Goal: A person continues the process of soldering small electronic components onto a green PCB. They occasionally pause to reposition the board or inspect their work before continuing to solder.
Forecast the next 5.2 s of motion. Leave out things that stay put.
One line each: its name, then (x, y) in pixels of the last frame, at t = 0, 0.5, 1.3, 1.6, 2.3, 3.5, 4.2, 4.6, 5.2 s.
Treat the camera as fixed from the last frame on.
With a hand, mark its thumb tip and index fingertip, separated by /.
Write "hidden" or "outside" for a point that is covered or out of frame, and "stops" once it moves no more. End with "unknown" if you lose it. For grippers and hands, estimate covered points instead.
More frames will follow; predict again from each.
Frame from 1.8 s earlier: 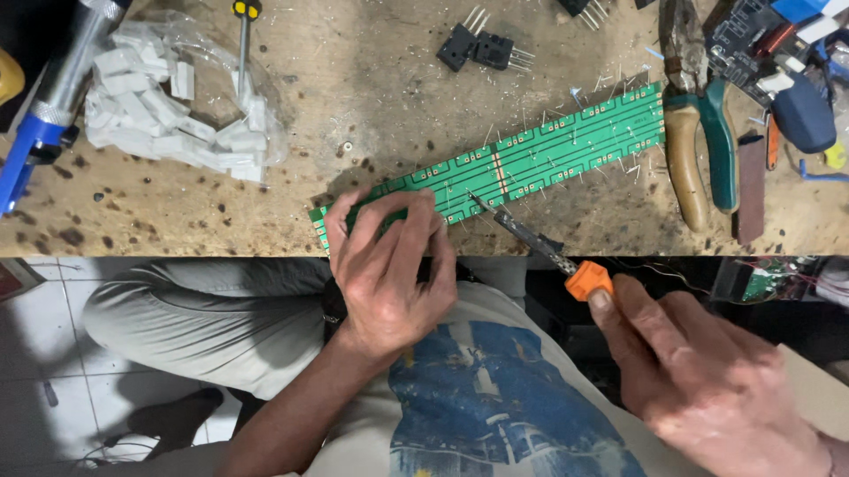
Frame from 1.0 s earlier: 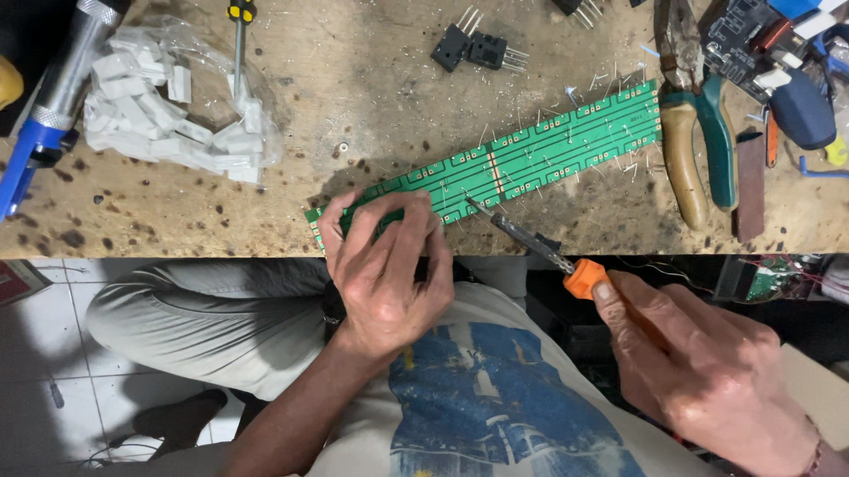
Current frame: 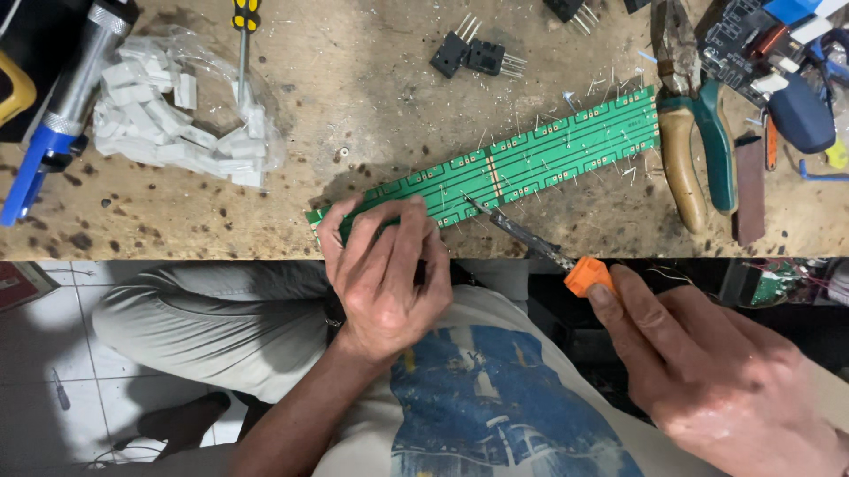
soldering iron with orange handle: (584, 276) (603, 275) (581, 269) (584, 268) (622, 262) (583, 228) (571, 216) (565, 225) (564, 224)
left hand: (417, 217)/(426, 211) (410, 229)/(415, 215) (385, 255)/(375, 247) (383, 258)/(374, 249) (379, 259)/(371, 253) (400, 190)/(403, 167) (399, 177)/(398, 153) stops
right hand: (639, 328)/(598, 293) (656, 350)/(620, 293) (623, 325)/(601, 282) (629, 341)/(605, 288) (676, 340)/(658, 276) (604, 248)/(612, 219) (597, 230)/(590, 205) (589, 247)/(586, 213) (590, 246)/(587, 215)

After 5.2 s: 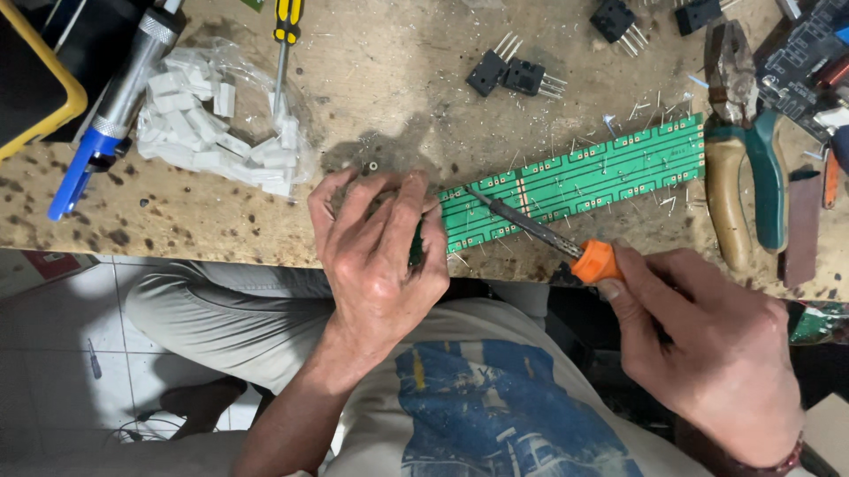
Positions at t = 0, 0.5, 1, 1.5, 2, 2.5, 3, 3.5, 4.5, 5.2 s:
soldering iron with orange handle: (590, 261) (572, 280) (563, 288) (563, 286) (562, 287) (546, 301) (611, 261) (594, 270) (578, 254) (575, 255)
left hand: (419, 206)/(427, 180) (423, 209)/(431, 182) (417, 209)/(432, 177) (420, 208)/(435, 174) (426, 205)/(445, 170) (431, 202)/(443, 174) (258, 208)/(211, 193) (241, 212)/(198, 200) (243, 206)/(216, 195) (246, 205)/(214, 196)
right hand: (616, 286)/(616, 254) (586, 310)/(600, 281) (574, 325)/(589, 297) (575, 328)/(588, 303) (571, 330)/(587, 298) (547, 345)/(576, 300) (635, 307)/(632, 255) (624, 300)/(610, 257) (612, 282)/(592, 263) (606, 281)/(593, 260)

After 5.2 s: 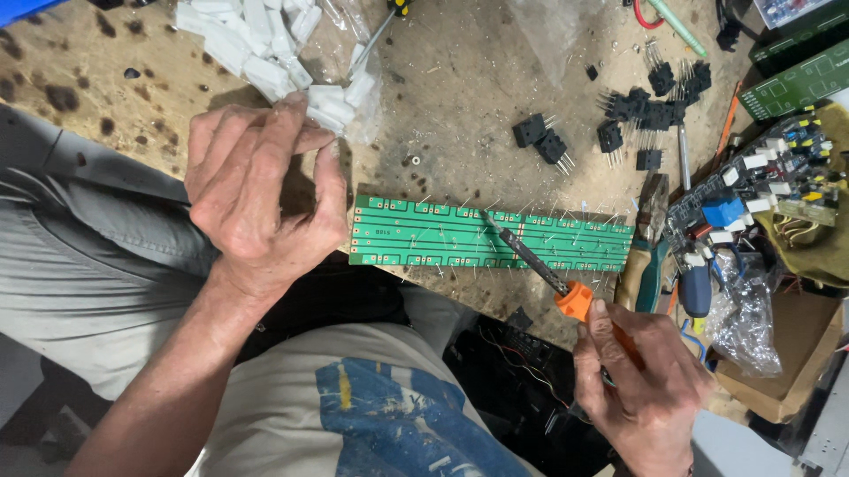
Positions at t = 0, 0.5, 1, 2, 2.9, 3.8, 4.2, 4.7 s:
soldering iron with orange handle: (572, 298) (574, 299) (577, 301) (584, 301) (585, 319) (635, 293) (587, 293) (555, 306)
short piece of solder wire: hidden hidden hidden hidden hidden hidden (456, 232) (513, 253)
left hand: (314, 137)/(303, 111) (313, 136)/(303, 109) (312, 131)/(305, 110) (311, 135)/(306, 118) (314, 140)/(309, 113) (398, 209)/(392, 177) (441, 234)/(444, 216) (497, 250)/(509, 242)
right hand: (589, 325)/(591, 304) (590, 328)/(592, 310) (592, 329)/(598, 308) (595, 336)/(598, 313) (608, 358)/(607, 340) (613, 304)/(602, 318) (574, 312)/(565, 305) (554, 332)/(556, 306)

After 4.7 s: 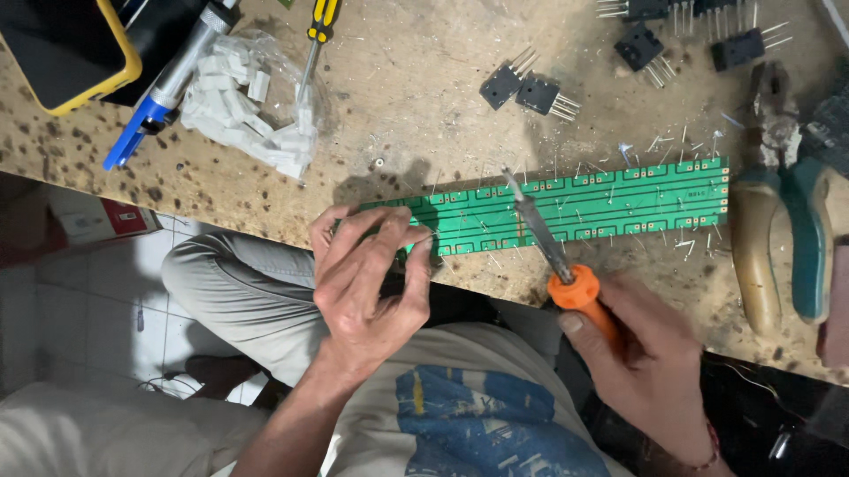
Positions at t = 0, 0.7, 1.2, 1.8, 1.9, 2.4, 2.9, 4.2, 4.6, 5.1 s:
soldering iron with orange handle: (570, 285) (630, 242) (503, 212) (489, 172) (487, 178) (525, 182) (521, 181) (472, 201) (492, 201) (581, 253)
short piece of solder wire: (434, 235) hidden hidden hidden hidden hidden hidden (420, 230) (421, 223) (427, 218)
left hand: (419, 234)/(413, 225) (443, 277)/(449, 268) (436, 266)/(444, 254) (429, 253)/(424, 217) (428, 252)/(423, 217) (426, 250)/(426, 226) (435, 230)/(411, 200) (415, 231)/(402, 194) (413, 231)/(400, 190) (418, 243)/(400, 208)
right hand: (571, 317)/(574, 285) (594, 262)/(612, 261) (484, 254)/(457, 214) (465, 214)/(508, 250) (470, 213)/(511, 242) (497, 228)/(505, 231) (491, 225)/(512, 227) (478, 238)/(524, 254) (485, 234)/(542, 256) (580, 300)/(589, 255)

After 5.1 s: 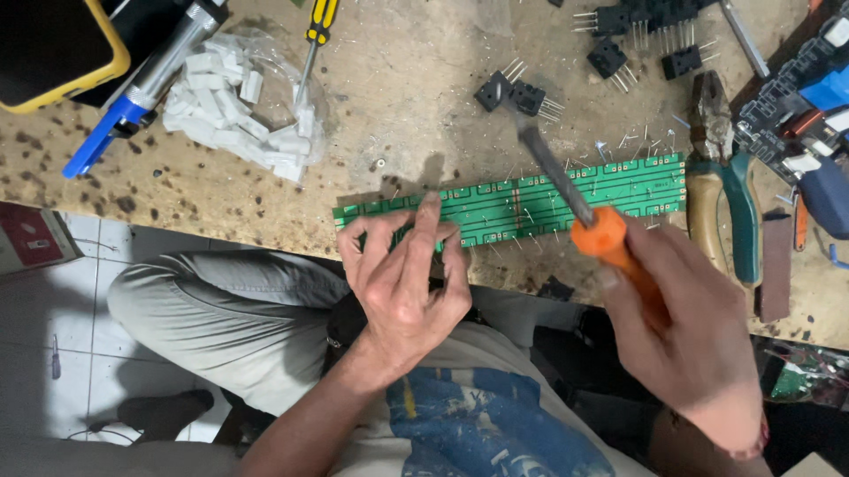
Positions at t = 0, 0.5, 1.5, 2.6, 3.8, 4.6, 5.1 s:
soldering iron with orange handle: (597, 231) (607, 239) (599, 239) (581, 275) (591, 288) (587, 287) (585, 284)
short piece of solder wire: (451, 208) (456, 203) (454, 206) (418, 191) (387, 166) (421, 234) (428, 233)
left hand: (442, 233)/(435, 196) (434, 215)/(425, 158) (443, 217)/(433, 153) (402, 201)/(388, 155) (373, 175)/(359, 121) (407, 231)/(394, 195) (415, 233)/(406, 198)
right hand: (603, 272)/(601, 233) (642, 281)/(642, 231) (643, 278)/(630, 222) (643, 321)/(611, 286) (619, 344)/(612, 310) (620, 341)/(599, 314) (610, 317)/(600, 312)

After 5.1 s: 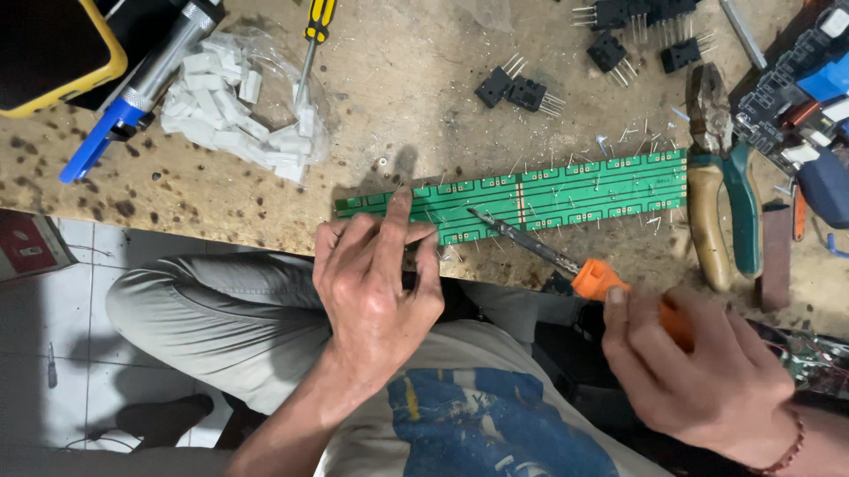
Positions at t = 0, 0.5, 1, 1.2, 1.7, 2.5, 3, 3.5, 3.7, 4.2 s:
soldering iron with orange handle: (592, 278) (615, 268) (622, 262) (608, 266) (595, 273) (603, 287) (606, 286) (599, 286) (596, 289) (587, 290)
left hand: (421, 231)/(413, 195) (446, 213)/(445, 176) (461, 197)/(462, 167) (444, 220)/(421, 182) (262, 228)/(207, 211) (131, 276)/(94, 273) (207, 278)/(155, 261) (204, 276)/(169, 262) (213, 279)/(165, 260) (212, 278)/(170, 261)
right hand: (618, 310)/(608, 305) (634, 294)/(650, 289) (638, 287)/(656, 281) (624, 286)/(638, 287) (613, 306)/(625, 307) (622, 322)/(628, 303) (627, 322)/(623, 301) (612, 343)/(613, 309) (603, 346)/(611, 311) (603, 333)/(609, 308)

